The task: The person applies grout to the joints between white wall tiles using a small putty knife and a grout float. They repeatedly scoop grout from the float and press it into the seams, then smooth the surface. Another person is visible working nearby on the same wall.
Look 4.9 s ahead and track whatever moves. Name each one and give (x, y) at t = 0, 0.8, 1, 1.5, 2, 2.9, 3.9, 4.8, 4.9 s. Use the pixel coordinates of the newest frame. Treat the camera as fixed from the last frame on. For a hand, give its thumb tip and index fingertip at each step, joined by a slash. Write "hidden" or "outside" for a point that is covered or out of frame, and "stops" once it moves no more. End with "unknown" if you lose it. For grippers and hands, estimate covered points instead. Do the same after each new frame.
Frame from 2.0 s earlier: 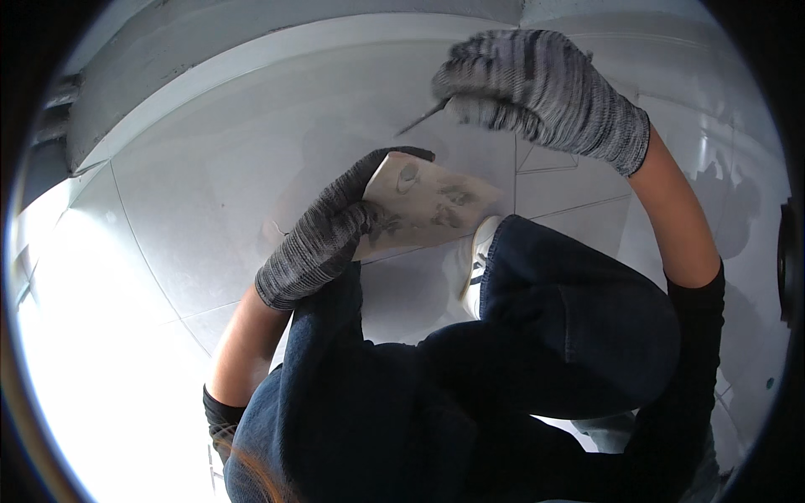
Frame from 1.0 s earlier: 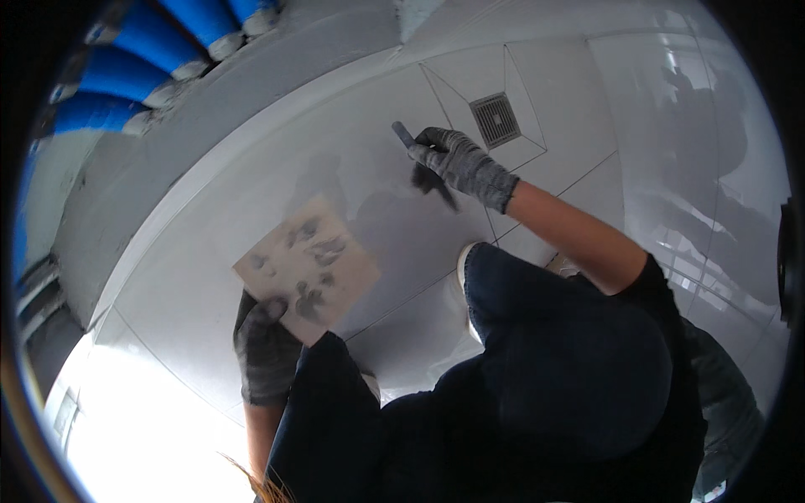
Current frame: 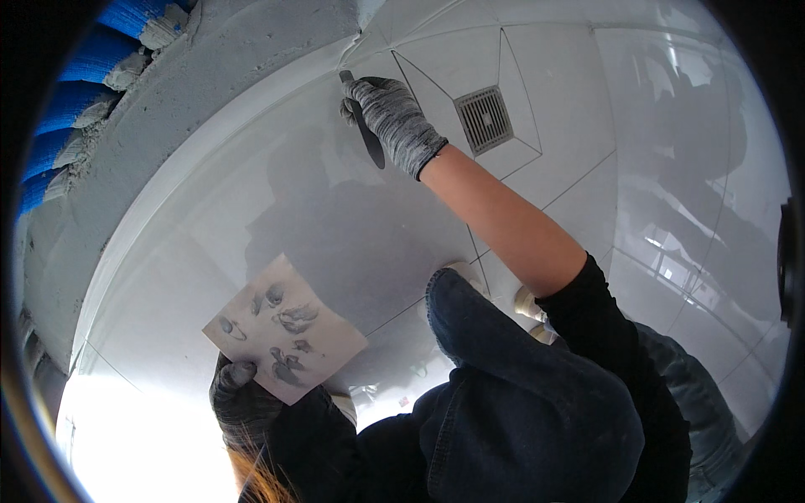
small dark putty knife: (362, 121) (356, 111) (356, 110) (355, 103) (366, 108) (360, 106) (373, 94) (397, 74) (405, 71)
left hand: (251, 371)/(263, 299) (251, 375)/(263, 309) (250, 376)/(265, 307) (251, 378)/(265, 304) (245, 356)/(268, 283) (249, 361)/(270, 297) (252, 383)/(268, 320) (258, 386)/(269, 321) (251, 391)/(268, 323)
right hand: (346, 86)/(341, 108) (337, 70)/(338, 99) (338, 70)/(339, 100) (338, 71)/(338, 95) (344, 74)/(347, 95) (338, 74)/(341, 94) (344, 64)/(355, 76) (358, 36)/(362, 59) (363, 22)/(363, 45)

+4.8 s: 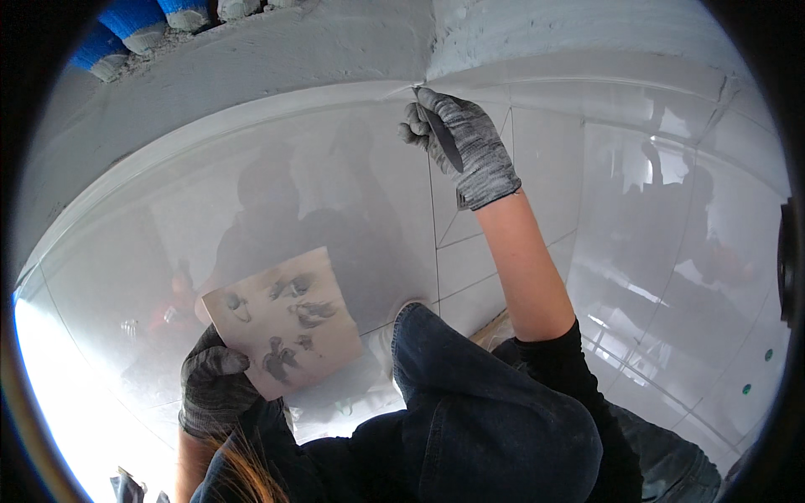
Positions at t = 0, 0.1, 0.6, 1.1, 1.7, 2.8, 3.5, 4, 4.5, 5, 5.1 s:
small dark putty knife: (439, 128) (450, 130) (387, 220) (360, 319) (395, 292) (402, 240) (391, 255) (418, 272) (438, 269) (392, 273) (384, 273)
grout-stained beige paper sheet: (284, 322) (283, 322) (275, 293) (328, 332) (373, 326) (385, 336) (279, 344) (383, 332) (410, 308) (358, 326) (352, 332)
left hand: (239, 366)/(256, 307) (232, 369)/(257, 308) (191, 323)/(245, 286) (265, 326)/(303, 295) (325, 355)/(330, 318) (356, 343)/(349, 304) (240, 379)/(264, 327) (358, 334)/(343, 306) (400, 295)/(366, 271) (324, 331)/(319, 295) (305, 351)/(312, 316)
right hand: (422, 87)/(418, 106) (435, 79)/(427, 97) (406, 238)/(412, 246) (400, 326)/(399, 279) (428, 275)/(406, 232) (417, 243)/(414, 215) (401, 263)/(383, 273) (438, 283)/(411, 294) (446, 290)/(424, 280) (397, 299)/(379, 286) (388, 300)/(372, 292)

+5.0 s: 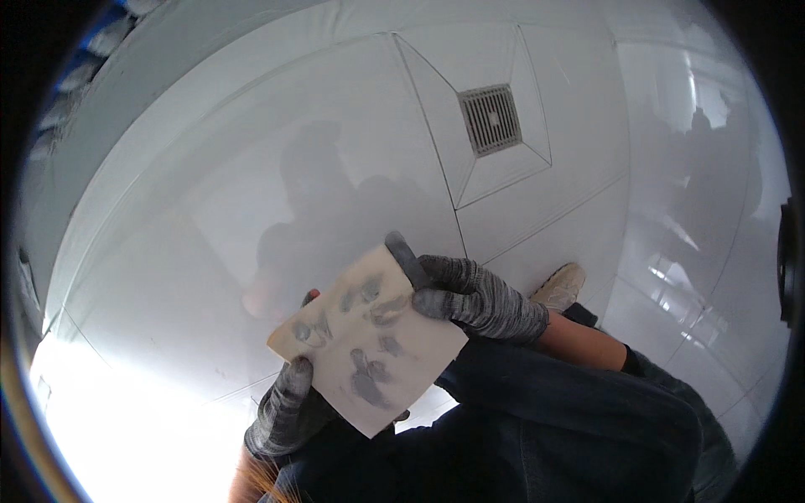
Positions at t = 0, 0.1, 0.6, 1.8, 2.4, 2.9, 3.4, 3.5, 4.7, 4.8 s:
small dark putty knife: (410, 264) (399, 266) (390, 279) (320, 266) (379, 160) (311, 269) (313, 224) (320, 239) (449, 106) (457, 99)
grout-stained beige paper sheet: (367, 340) (362, 347) (367, 361) (332, 290) (351, 292) (313, 303) (289, 292) (284, 290) (264, 277) (267, 277)
left hand: (303, 364)/(323, 302) (290, 386)/(321, 326) (307, 366)/(324, 326) (318, 285)/(316, 258) (315, 282)/(310, 252) (292, 311)/(298, 268) (264, 310)/(267, 264) (262, 311)/(266, 265) (249, 302)/(249, 265) (252, 300)/(252, 264)
right hand: (416, 300)/(399, 281) (404, 302)/(389, 289) (411, 299)/(393, 292) (352, 269)/(363, 257) (387, 184)/(393, 185) (345, 272)/(337, 230) (341, 244)/(335, 215) (342, 264)/(334, 236) (399, 131)/(403, 122) (424, 107)/(420, 107)

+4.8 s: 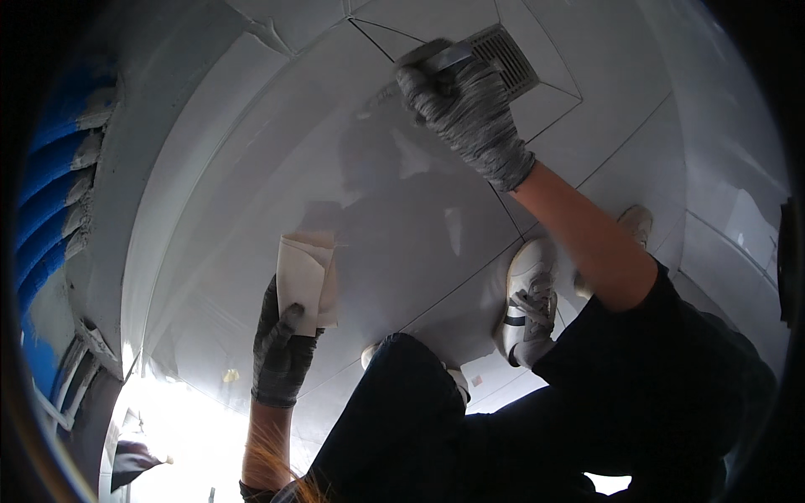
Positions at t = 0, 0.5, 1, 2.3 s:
small dark putty knife: (434, 57) (381, 146) (330, 85) (318, 80)
grout-stained beige paper sheet: (308, 280) (304, 267) (302, 262) (314, 281)
left hand: (295, 306)/(294, 271) (292, 290)/(287, 259) (290, 285)/(288, 257) (291, 298)/(297, 267)
right hand: (401, 78)/(399, 79) (397, 139)/(395, 126) (347, 92)/(361, 81) (333, 87)/(346, 71)

